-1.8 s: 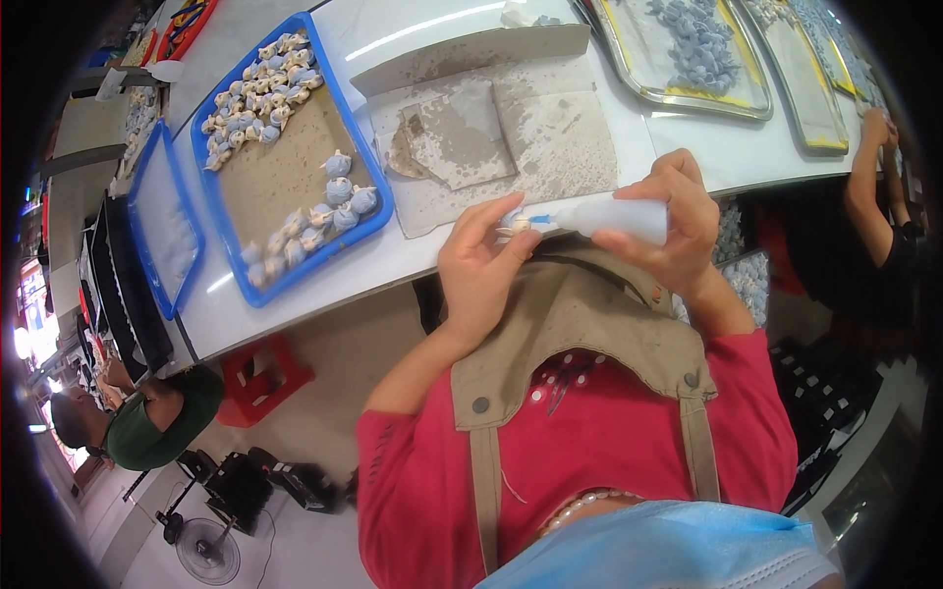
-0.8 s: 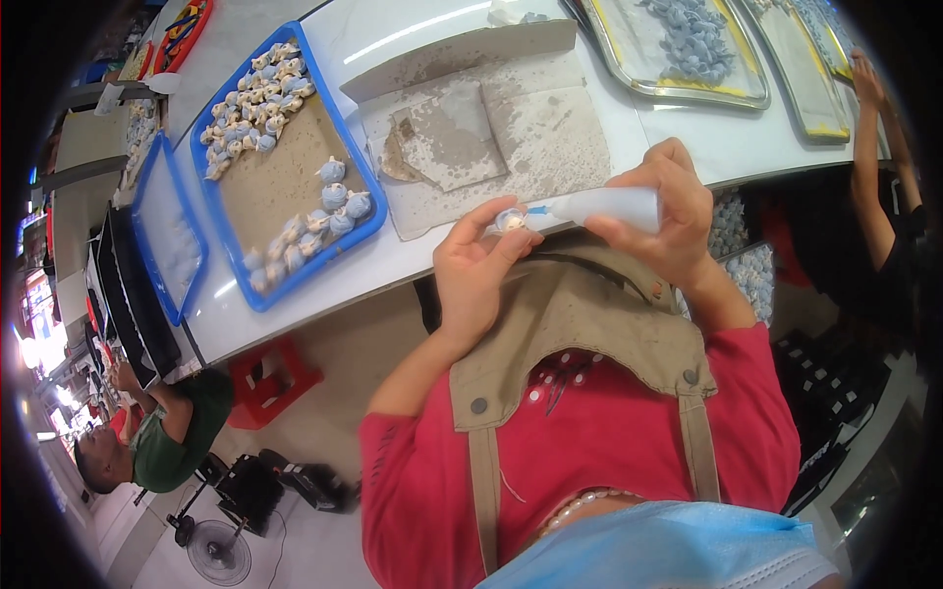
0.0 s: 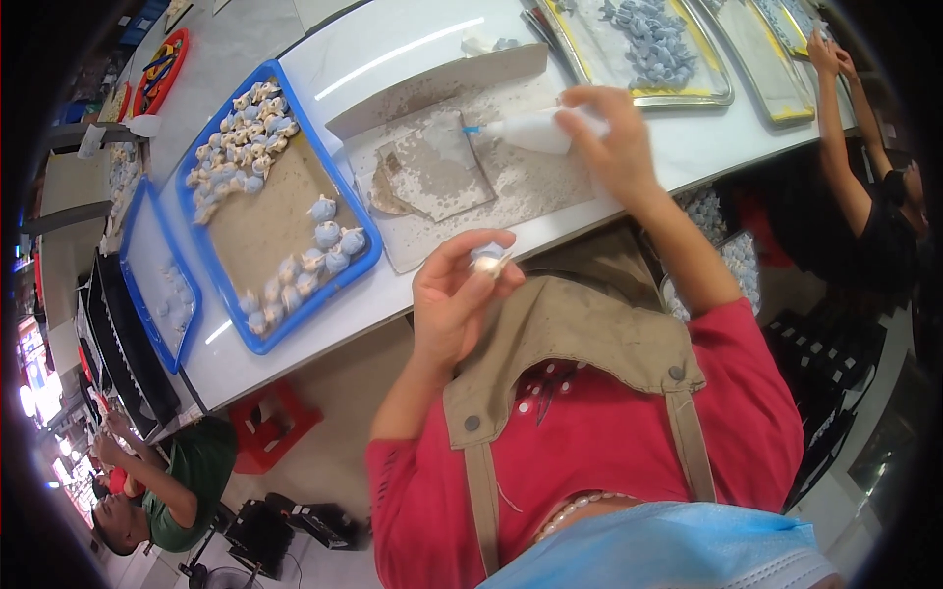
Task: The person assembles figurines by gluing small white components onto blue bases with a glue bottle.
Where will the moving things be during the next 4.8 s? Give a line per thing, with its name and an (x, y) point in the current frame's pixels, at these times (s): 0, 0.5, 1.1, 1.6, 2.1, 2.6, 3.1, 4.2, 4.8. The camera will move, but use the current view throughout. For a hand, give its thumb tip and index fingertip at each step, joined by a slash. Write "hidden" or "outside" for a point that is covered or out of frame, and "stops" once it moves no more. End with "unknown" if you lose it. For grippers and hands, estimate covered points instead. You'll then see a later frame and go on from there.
cream and blue figurine head: (488, 261) (531, 260) (524, 216) (516, 228) (521, 263) (531, 262) (517, 265) (544, 262) (288, 248)
small pale blue cap piece: hidden (628, 75) (551, 208) (518, 227) (522, 261) (533, 262) (518, 264) (545, 263) (288, 247)
left hand: (486, 279)/(489, 233) (529, 272)/(527, 235) (533, 232)/(520, 190) (527, 240)/(516, 199) (523, 268)/(517, 233) (537, 277)/(520, 230) (518, 276)/(508, 243) (541, 281)/(546, 247) (286, 230)/(274, 220)
right hand: (565, 115)/(572, 97) (633, 77)/(625, 63) (559, 226)/(547, 202) (545, 243)/(535, 218) (551, 262)/(550, 249) (555, 270)/(558, 254) (541, 272)/(540, 253) (550, 279)/(524, 244) (556, 199)/(536, 179)

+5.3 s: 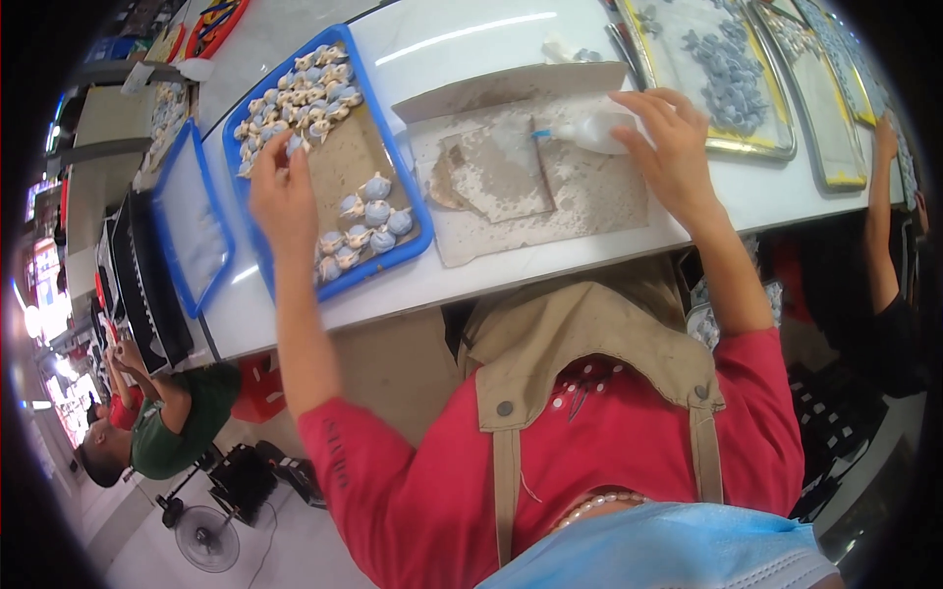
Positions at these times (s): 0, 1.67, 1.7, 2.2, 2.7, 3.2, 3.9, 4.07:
white glue bottle with blue nozzle: (601, 133) (647, 252) (646, 253) (646, 248) (604, 147) stops
cream and blue figurine head: (295, 144) (546, 246) (547, 247) (541, 248) (540, 250) (563, 246) (560, 240) (558, 248)
small pale blue cap piece: hidden hidden hidden hidden hidden (721, 80) (578, 252) (563, 248)
left hand: (303, 151)/(286, 135) (553, 262)/(542, 226) (552, 263)/(542, 227) (547, 262)/(538, 227) (543, 271)/(537, 235) (564, 264)/(564, 225) (574, 263)/(561, 212) (565, 263)/(559, 217)
right hand: (619, 127)/(621, 96) (629, 257)/(658, 235) (629, 256)/(658, 234) (631, 251)/(658, 229) (622, 138)/(629, 125) (704, 65)/(707, 59) (591, 262)/(587, 241) (580, 265)/(576, 246)

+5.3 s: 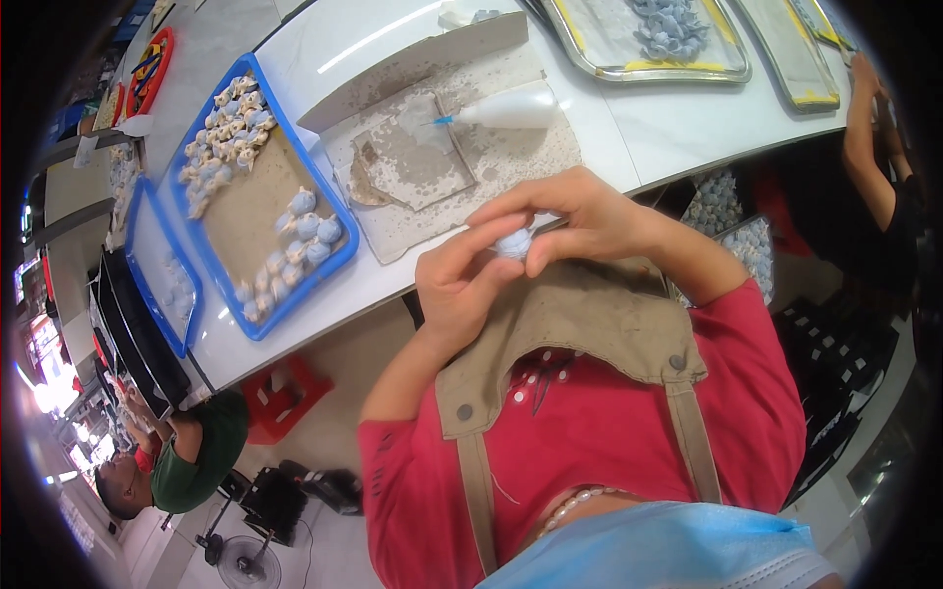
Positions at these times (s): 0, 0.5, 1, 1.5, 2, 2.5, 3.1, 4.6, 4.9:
white glue bottle with blue nozzle: (510, 107) (510, 107) (510, 107) (510, 107) (538, 124) (581, 214) (563, 220) (511, 93) (511, 93)
cream and blue figurine head: (511, 243) (523, 261) (263, 213) (276, 242) stops
small pale blue cap piece: (513, 243) (523, 262) (262, 211) (276, 240) stops
cream and blue figurine head: hidden hidden hidden (246, 152) (470, 223) (488, 226) (485, 229) (481, 227) (486, 220)
left hand: (517, 264)/(514, 224) (524, 274)/(528, 245) (276, 215)/(261, 199) (254, 150)/(236, 153) (470, 240)/(459, 196) (493, 241)/(475, 206) (492, 246)/(471, 210) (487, 245)/(464, 206) (491, 236)/(477, 198)
right hand: (531, 280)/(483, 214) (541, 291)/(497, 230) (533, 192)/(510, 152) (526, 79)/(523, 54) (538, 141)/(549, 112) (568, 223)/(596, 184) (550, 228)/(580, 194) outside outside

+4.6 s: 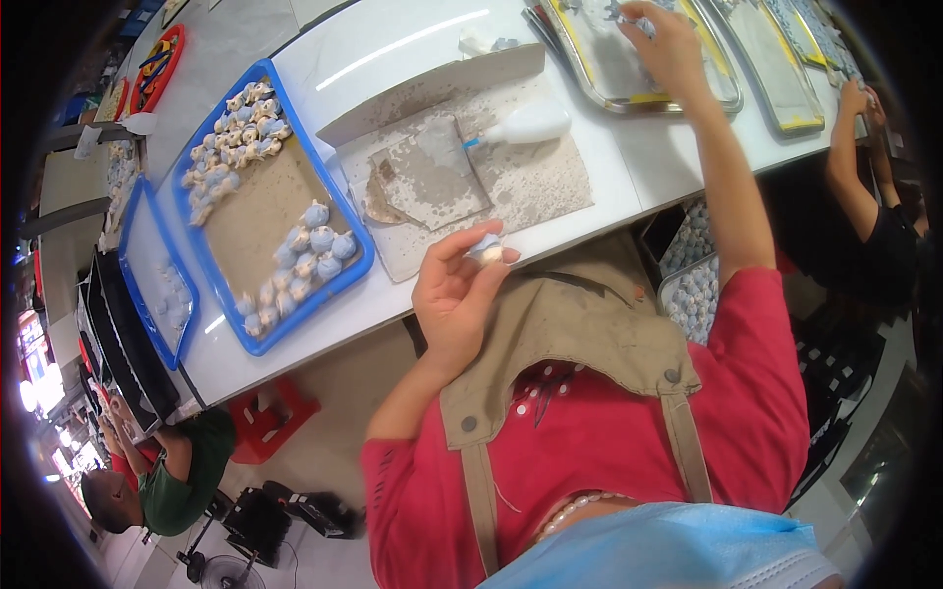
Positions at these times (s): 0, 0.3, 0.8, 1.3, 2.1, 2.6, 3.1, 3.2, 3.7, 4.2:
cream and blue figurine head: (488, 250) (493, 244) (499, 256) (501, 240) (506, 241) (518, 258) (538, 268) (528, 267) (273, 268) (263, 274)
small pale blue cap piece: hidden (588, 10) (554, 100) (503, 238) (507, 240) (518, 259) (538, 270) (528, 269) (273, 266) (263, 273)
left hand: (498, 266)/(477, 229) (501, 258)/(487, 222) (530, 270)/(512, 217) (507, 251)/(494, 209) (508, 252)/(501, 215) (521, 275)/(522, 237) (533, 280)/(541, 252) (525, 279)/(533, 249) (265, 244)/(258, 232) (245, 192)/(234, 175)
right hand: (643, 32)/(640, 19) (588, 23)/(580, 4) (548, 268)/(526, 250) (536, 247)/(530, 229) (531, 246)/(522, 218) (530, 282)/(496, 230) (542, 279)/(518, 244) (533, 281)/(505, 243) (553, 197)/(535, 180) (535, 107)/(529, 82)

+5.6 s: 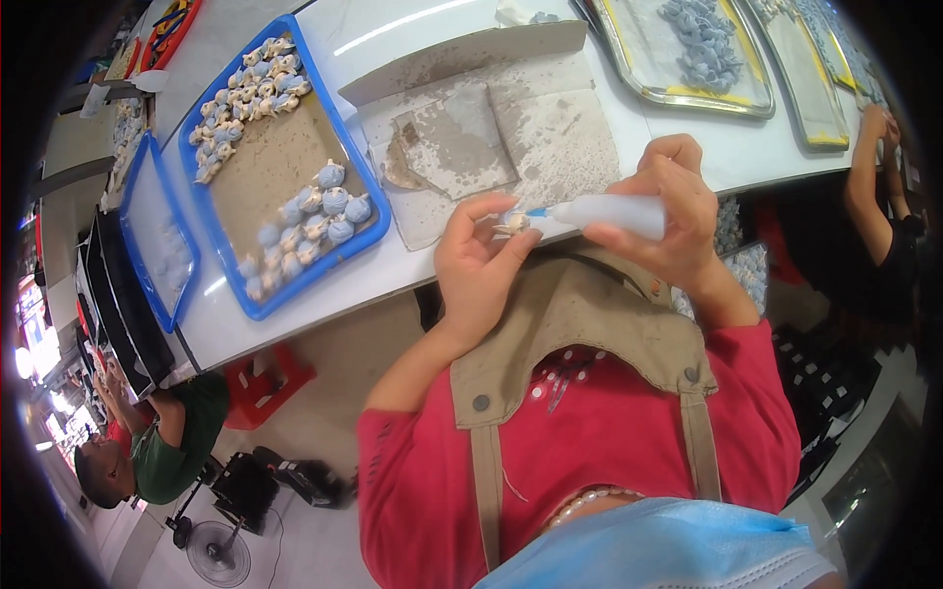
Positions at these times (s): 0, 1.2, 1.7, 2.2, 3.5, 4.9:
white glue bottle with blue nozzle: (611, 215) (572, 118) (564, 99) stops
cream and blue figurine head: (514, 222) (511, 220) (514, 215) (520, 216) (539, 209) (530, 212)
small pale blue cap piece: hidden hidden hidden (681, 5) (579, 202) (531, 209)
left hand: (532, 237)/(511, 203) (524, 238)/(500, 200) (530, 231)/(513, 198) (536, 232)/(521, 197) (553, 235)/(534, 183) (537, 221)/(532, 176)
right hand: (595, 224)/(624, 193) (577, 116)/(596, 102) (683, 11)/(684, 0) (669, 9)/outside (601, 203)/(584, 174) (560, 225)/(569, 211)

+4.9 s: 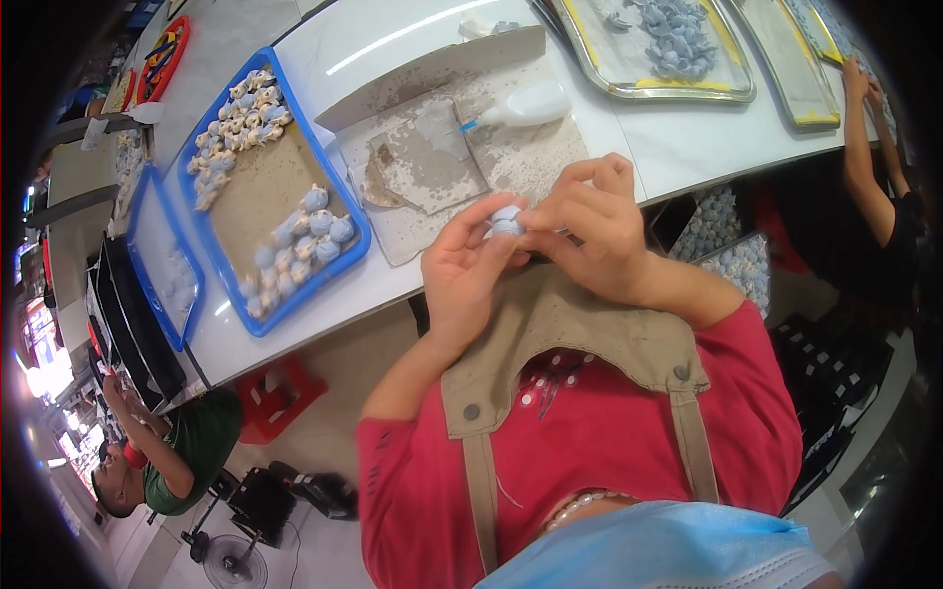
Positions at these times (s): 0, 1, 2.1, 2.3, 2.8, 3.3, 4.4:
white glue bottle with blue nozzle: (528, 106) (528, 106) (528, 106) (528, 106) (543, 123) (607, 206) (588, 216)
cream and blue figurine head: (505, 224) (522, 254) (254, 279) stops
small pale blue cap piece: (507, 221) (522, 254) (254, 277) stops
cream and blue figurine head: hidden hidden hidden (221, 179) (464, 211) (496, 218) (491, 226)
left hand: (507, 233)/(502, 189) (525, 271)/(531, 232) (231, 190)/(214, 193) (228, 178)/(208, 176) (482, 227)/(466, 184) (503, 233)/(489, 196) (493, 238)/(484, 205)
right hand: (531, 235)/(535, 221) (539, 277)/(505, 222) (564, 155)/(545, 138) (558, 135)/(547, 120) (543, 144)/(551, 106) (588, 223)/(613, 181) (573, 226)/(601, 196)

